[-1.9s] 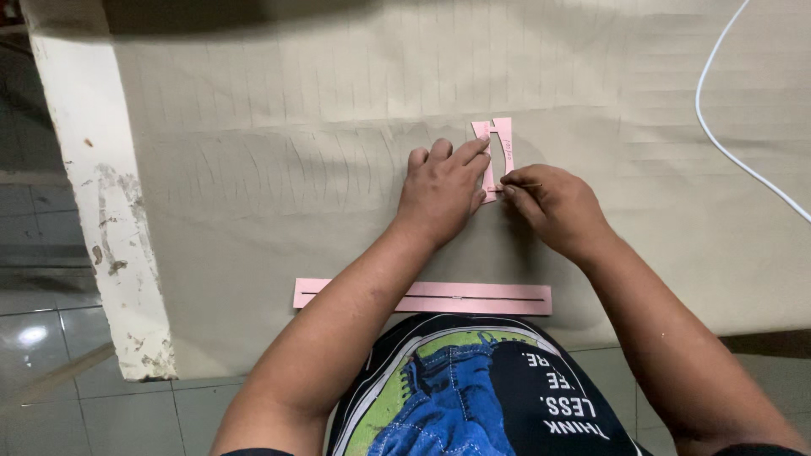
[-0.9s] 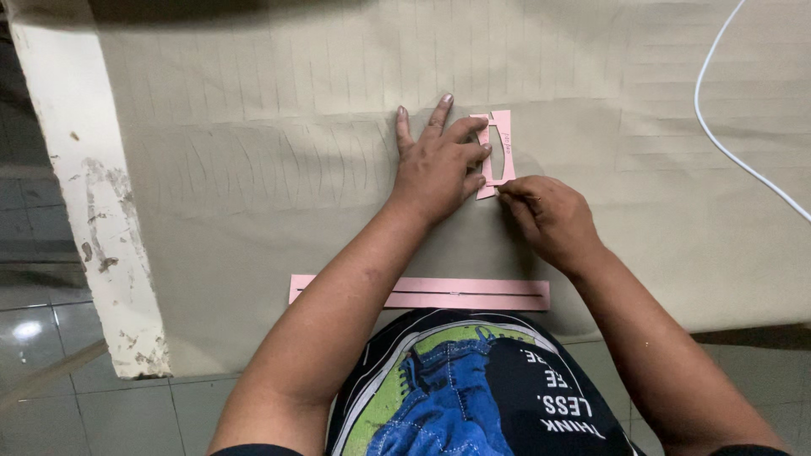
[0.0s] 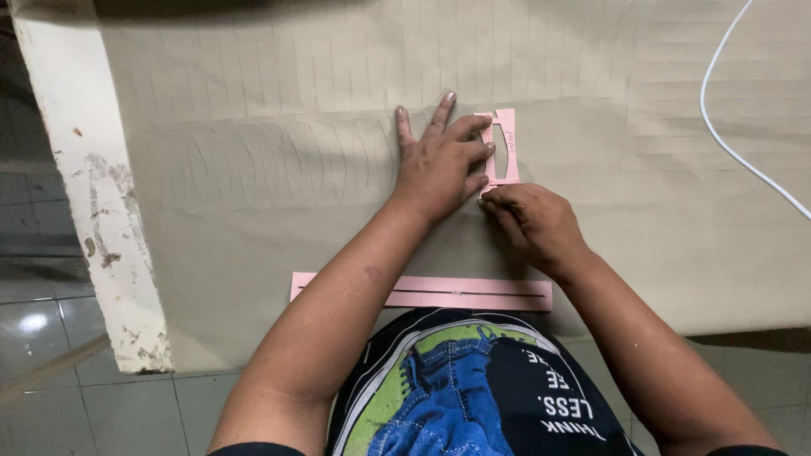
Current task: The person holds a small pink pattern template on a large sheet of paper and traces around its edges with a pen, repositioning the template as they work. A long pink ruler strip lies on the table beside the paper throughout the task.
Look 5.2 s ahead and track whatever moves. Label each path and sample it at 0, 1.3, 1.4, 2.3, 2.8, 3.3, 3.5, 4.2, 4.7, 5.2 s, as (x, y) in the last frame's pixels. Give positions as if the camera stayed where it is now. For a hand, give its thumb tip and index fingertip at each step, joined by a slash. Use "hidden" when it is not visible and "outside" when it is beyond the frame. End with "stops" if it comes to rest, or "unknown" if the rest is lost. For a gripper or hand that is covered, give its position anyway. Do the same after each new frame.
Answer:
thin yellow pen: (489, 198) (490, 178) (493, 160) (497, 118) (522, 117) (521, 118) (531, 109) (543, 112) (524, 160) (527, 186)
left hand: (483, 185)/(491, 154) (486, 200)/(486, 106) (489, 204)/(484, 109) (481, 207)/(487, 165) (480, 184)/(488, 141) (483, 169)/(487, 145) (490, 175)/(492, 156) (492, 180)/(506, 147) (492, 183)/(506, 148) (479, 182)/(503, 150)
right hand: (492, 209)/(490, 198) (493, 184)/(493, 178) (492, 169)/(494, 162) (486, 122)/(484, 114) (508, 118)/(508, 110) (508, 119)/(509, 113) (515, 110)/(515, 106) (531, 111)/(530, 107) (523, 167)/(521, 161) (529, 195)/(527, 186)

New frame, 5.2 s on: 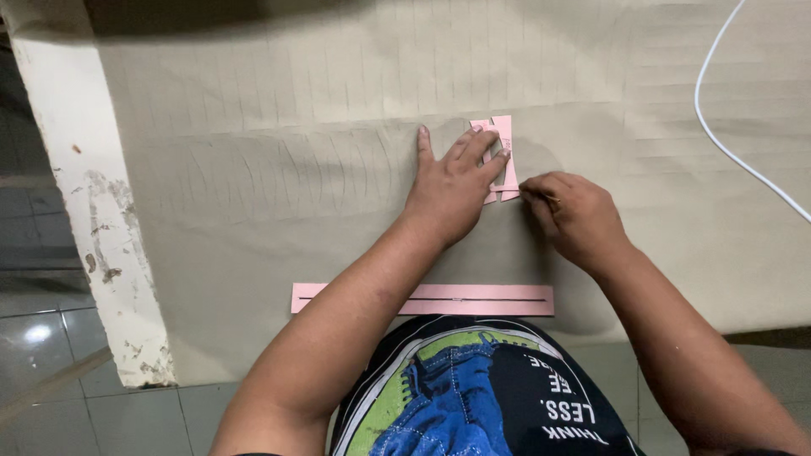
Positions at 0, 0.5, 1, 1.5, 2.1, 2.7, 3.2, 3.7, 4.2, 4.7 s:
thin yellow pen: (526, 190) (548, 199) (538, 205) (514, 205) (538, 183) (517, 169) (517, 182) (524, 128) (518, 125) (532, 123)
left hand: (478, 186)/(501, 154) (483, 188)/(503, 153) (485, 190)/(503, 155) (487, 189)/(504, 154) (487, 199)/(503, 156) (485, 200)/(483, 140) (491, 199)/(482, 138) (485, 199)/(481, 140) (485, 199)/(483, 141) (481, 194)/(479, 136)
right hand: (529, 198)/(526, 190) (536, 202)/(534, 196) (525, 208)/(523, 202) (514, 212)/(512, 202) (520, 190)/(521, 180) (514, 174)/(514, 168) (511, 186)/(512, 180) (509, 129)/(509, 122) (505, 123)/(503, 119) (540, 121)/(531, 120)

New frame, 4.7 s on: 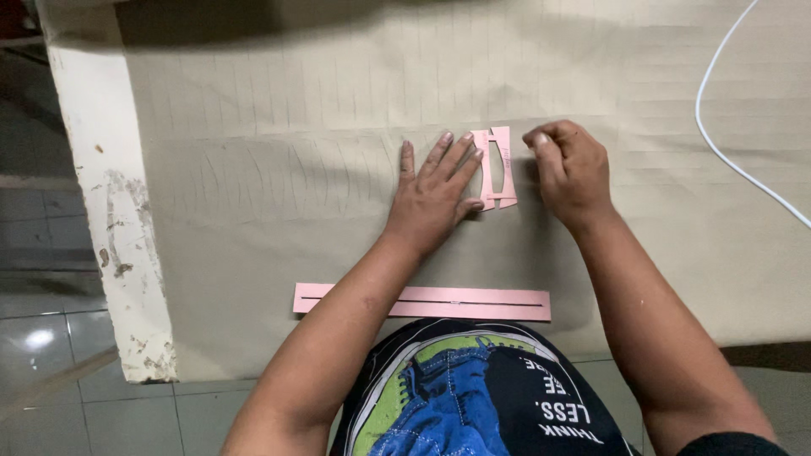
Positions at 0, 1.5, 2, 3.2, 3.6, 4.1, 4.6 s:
small pink pattern template: (495, 168) (495, 168) (495, 168) (538, 158) (526, 168) (521, 167) (519, 166)
thin yellow pen: (532, 138) (575, 238) (565, 245) (552, 179) (560, 166) (549, 166) (547, 164)
left hand: (483, 205)/(481, 150) (345, 250)/(330, 213) (334, 254)/(319, 217) (470, 203)/(456, 170) (495, 188)/(495, 148) (482, 181)/(500, 150) (478, 180)/(500, 151)
right hand: (540, 136)/(531, 135) (574, 251)/(578, 232) (558, 261)/(566, 237) (542, 194)/(548, 185) (535, 184)/(537, 176) (530, 179)/(532, 173) (528, 176)/(531, 170)

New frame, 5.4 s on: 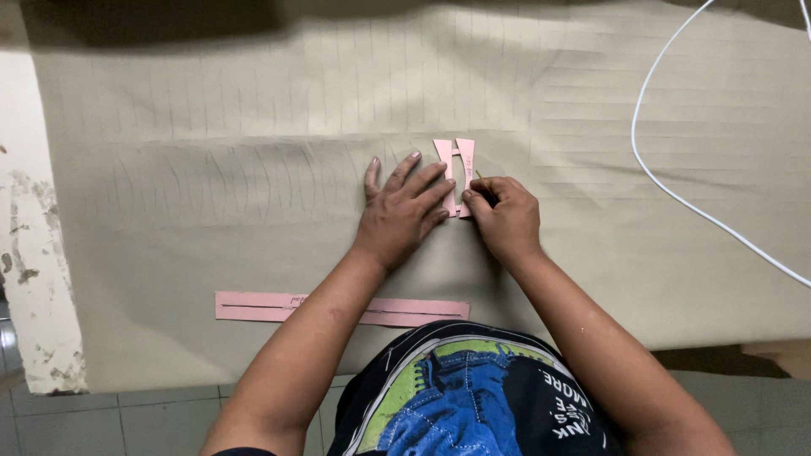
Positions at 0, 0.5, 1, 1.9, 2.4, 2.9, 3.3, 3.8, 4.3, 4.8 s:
thin yellow pen: (482, 181) (501, 133) (459, 156) (459, 133) (464, 139) (478, 138) (478, 144) (472, 207) (483, 207) (481, 220)
left hand: (446, 214)/(451, 181) (454, 218)/(452, 186) (462, 220)/(457, 183) (447, 202)/(453, 176) (451, 202)/(451, 183) (452, 207)/(453, 180) (447, 207)/(450, 184) (449, 213)/(452, 181) (449, 210)/(450, 170) (450, 210)/(457, 166)
right hand: (466, 188)/(473, 181) (489, 139)/(488, 133) (452, 163)/(454, 159) (448, 134)/(443, 129) (458, 139)/(452, 134) (473, 141)/(469, 135) (473, 146)/(472, 141) (467, 210)/(469, 205) (475, 208)/(477, 202) (477, 224)/(477, 216)

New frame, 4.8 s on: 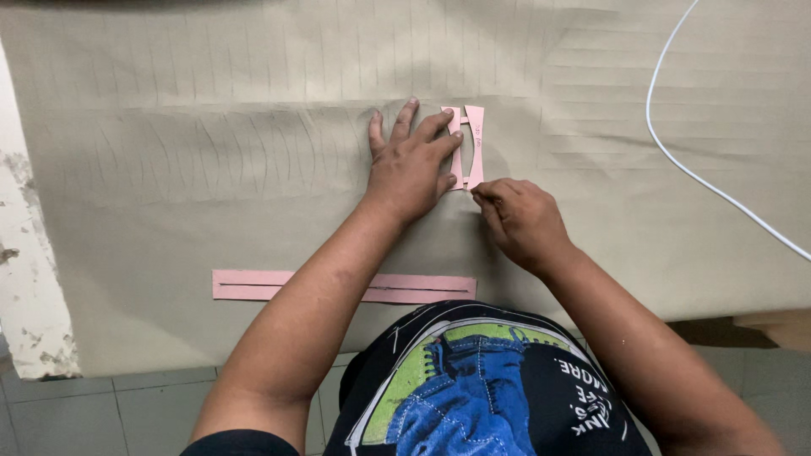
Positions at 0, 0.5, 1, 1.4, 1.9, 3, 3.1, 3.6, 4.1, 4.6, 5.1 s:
thin yellow pen: (484, 195) (476, 195) (466, 196) (459, 197) (465, 172) (483, 116) (483, 117) (494, 113) (479, 171) (483, 178) (487, 188)
left hand: (451, 186)/(459, 140) (451, 174)/(457, 143) (450, 173)/(454, 149) (451, 172)/(454, 147) (452, 197)/(454, 133) (445, 198)/(456, 134) (445, 197)/(456, 134) (446, 185)/(457, 129) (446, 170)/(457, 129) (453, 184)/(458, 131) (453, 183)/(476, 151)
right hand: (479, 200)/(480, 192) (471, 204)/(469, 194) (463, 204)/(459, 195) (458, 204)/(456, 195) (464, 177)/(462, 172) (475, 116)/(475, 107) (474, 119)/(474, 112) (484, 116)/(488, 114) (480, 171)/(480, 166) (481, 182)/(481, 177) (483, 193)/(484, 185)

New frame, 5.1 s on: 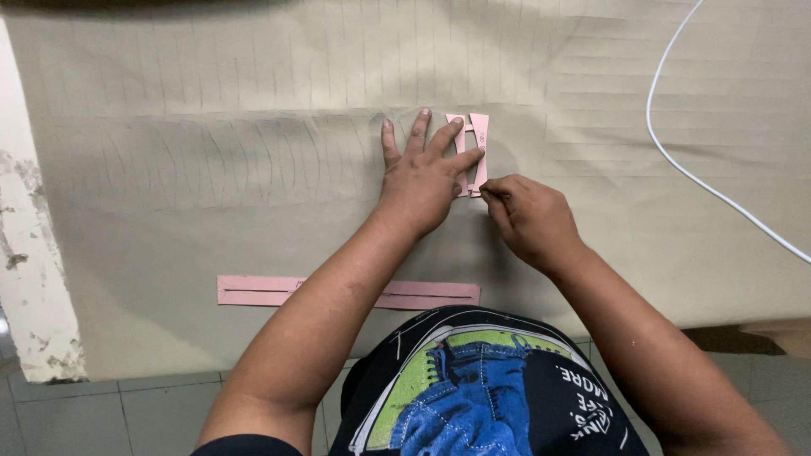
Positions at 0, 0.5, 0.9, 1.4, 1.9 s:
thin yellow pen: (490, 193) (481, 204) (502, 203) (505, 199) (500, 206)

